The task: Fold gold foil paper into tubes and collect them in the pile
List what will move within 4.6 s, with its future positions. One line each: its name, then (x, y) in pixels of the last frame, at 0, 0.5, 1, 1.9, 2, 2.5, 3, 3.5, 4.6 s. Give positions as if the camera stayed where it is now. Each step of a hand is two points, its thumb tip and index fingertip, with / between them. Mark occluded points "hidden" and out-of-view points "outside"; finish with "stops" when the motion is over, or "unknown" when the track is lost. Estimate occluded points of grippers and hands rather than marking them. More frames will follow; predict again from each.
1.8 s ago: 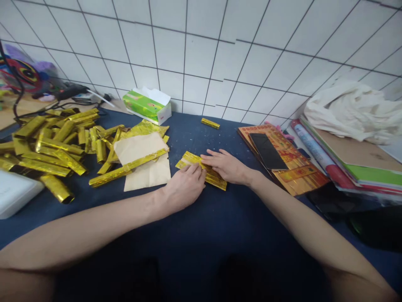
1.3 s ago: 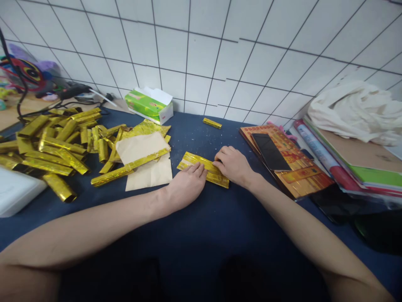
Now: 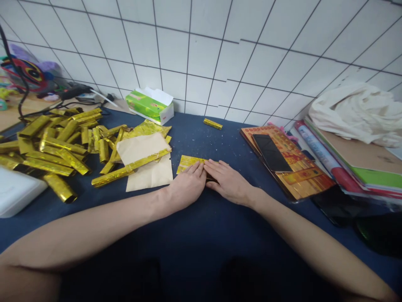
left hand: (200, 180)/(207, 170) (207, 184)/(204, 160) (204, 174)/(204, 161) (215, 208)/(211, 167) (212, 204)/(207, 167) unknown
right hand: (206, 183)/(202, 168) (207, 189)/(202, 168) (212, 176)/(204, 166) (205, 198)/(204, 167) (205, 197)/(204, 167) (211, 192)/(212, 164) (210, 191)/(209, 161) (184, 182)/(191, 157) (205, 186)/(203, 164)

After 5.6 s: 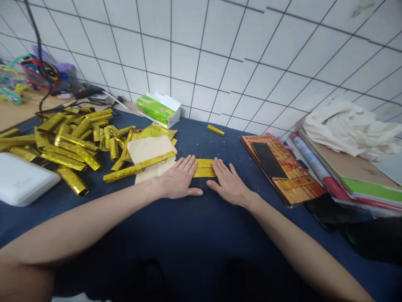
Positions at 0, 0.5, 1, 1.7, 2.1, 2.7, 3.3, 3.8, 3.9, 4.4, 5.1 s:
left hand: (204, 192)/(198, 163) (201, 191)/(198, 163) (205, 192)/(197, 162) (222, 195)/(214, 164) (199, 192)/(196, 165) (185, 166)/(199, 165) (197, 165)/(205, 157) (210, 208)/(216, 179) (210, 212)/(216, 181) (210, 216)/(216, 178) (200, 201)/(213, 179)
right hand: (206, 181)/(211, 161) (186, 180)/(192, 159) unknown

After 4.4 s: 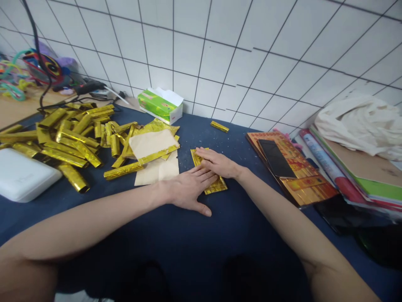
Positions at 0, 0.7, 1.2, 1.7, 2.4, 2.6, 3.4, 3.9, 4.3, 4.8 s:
left hand: (213, 216)/(220, 177) (203, 201)/(217, 178) (201, 197)/(216, 177) (198, 196)/(207, 184) (205, 181)/(204, 185) (204, 178)/(202, 182) (201, 174)/(212, 163) (207, 178)/(211, 167) (212, 195)/(207, 177) (210, 199)/(207, 178)
right hand: (200, 163)/(194, 154) (227, 182)/(216, 180) (221, 180)/(216, 184) (219, 180)/(216, 182) (218, 180)/(216, 181) (218, 178)/(218, 182) (216, 175)/(221, 182) (217, 179)/(212, 173) (221, 178)/(212, 166) (208, 169)/(217, 173)

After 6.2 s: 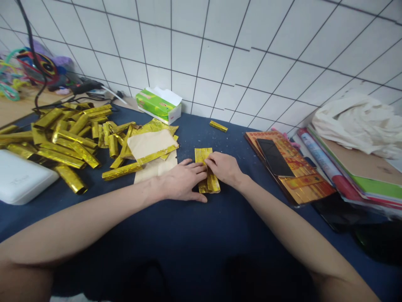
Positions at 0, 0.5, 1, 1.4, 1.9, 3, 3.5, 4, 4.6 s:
left hand: (208, 201)/(205, 180) (207, 200)/(211, 178) (207, 201)/(212, 172) (209, 205)/(211, 174) (208, 204)/(212, 175) (204, 208)/(211, 178) (204, 212)/(213, 178) stops
right hand: (207, 160)/(208, 164) (211, 166)/(206, 160) (213, 164)/(208, 158) (213, 164)/(208, 158) (213, 165)/(207, 159) (200, 173)/(196, 159) (200, 168)/(196, 151) unknown

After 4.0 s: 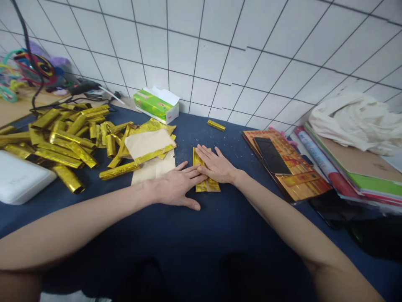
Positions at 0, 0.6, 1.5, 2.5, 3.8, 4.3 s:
left hand: (200, 209)/(210, 177) (201, 210)/(210, 178) (201, 212)/(211, 175) (201, 203)/(210, 176) (200, 173)/(205, 155) (199, 173)/(207, 169)

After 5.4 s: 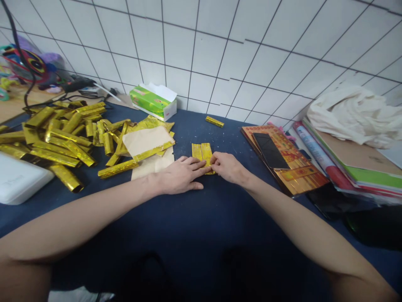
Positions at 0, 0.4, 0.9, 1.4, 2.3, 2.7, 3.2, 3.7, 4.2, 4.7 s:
left hand: (203, 186)/(211, 168) (204, 187)/(211, 170) (204, 187)/(209, 167) (203, 193)/(210, 168) (209, 215)/(207, 181) (201, 178)/(202, 167) (205, 171)/(198, 163) (199, 168)/(199, 162) (200, 169)/(204, 163) (202, 190)/(209, 169)
right hand: (214, 166)/(212, 166) (223, 164)/(222, 165) (211, 178)/(208, 168) (207, 187)/(209, 168) stops

